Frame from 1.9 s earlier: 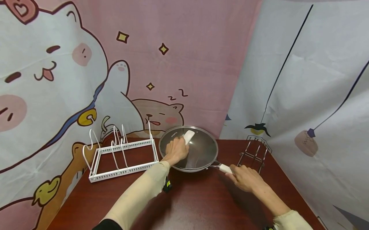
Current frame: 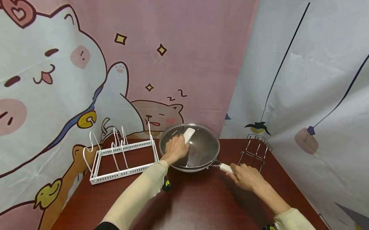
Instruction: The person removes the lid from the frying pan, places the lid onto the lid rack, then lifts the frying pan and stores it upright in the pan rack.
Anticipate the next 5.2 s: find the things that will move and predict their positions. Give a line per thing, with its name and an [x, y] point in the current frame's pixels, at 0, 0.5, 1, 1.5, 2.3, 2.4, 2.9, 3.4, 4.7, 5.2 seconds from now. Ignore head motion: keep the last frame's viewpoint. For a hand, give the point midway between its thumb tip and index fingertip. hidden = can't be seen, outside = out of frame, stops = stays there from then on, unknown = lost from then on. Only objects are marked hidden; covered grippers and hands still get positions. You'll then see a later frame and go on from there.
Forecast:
glass lid with white handle: [190, 146] [190, 145] [190, 145] [190, 143] [191, 142] [191, 142] [191, 141] [190, 140] [194, 136] [194, 136]

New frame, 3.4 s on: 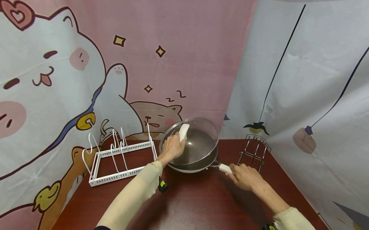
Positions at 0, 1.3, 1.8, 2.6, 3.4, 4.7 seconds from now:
glass lid with white handle: [190, 141] [193, 137] [193, 136] [196, 136] stops

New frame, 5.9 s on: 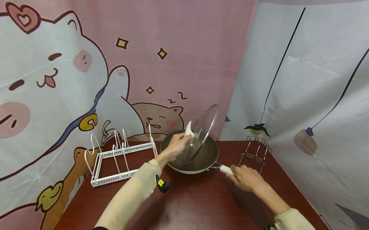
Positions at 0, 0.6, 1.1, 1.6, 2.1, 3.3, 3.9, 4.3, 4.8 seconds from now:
right hand: [235, 176] [234, 177] [234, 177] [234, 176] [234, 176] [230, 170] [229, 163] [232, 160] [240, 157]

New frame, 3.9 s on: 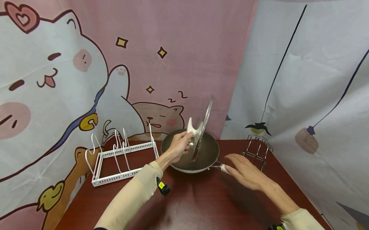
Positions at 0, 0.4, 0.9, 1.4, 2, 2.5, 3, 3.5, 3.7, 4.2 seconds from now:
glass lid with white handle: [201, 130] [203, 130] [206, 130] [207, 130] [206, 130] [206, 131] [206, 132] [208, 133] [209, 133] [211, 132]
left hand: [198, 135] [199, 135] [201, 136] [202, 136] [202, 136] [202, 137] [202, 138] [204, 138] [204, 138] [207, 137]
right hand: [230, 162] [233, 159] [241, 156] [251, 153] [261, 149] [268, 149] [271, 149] stops

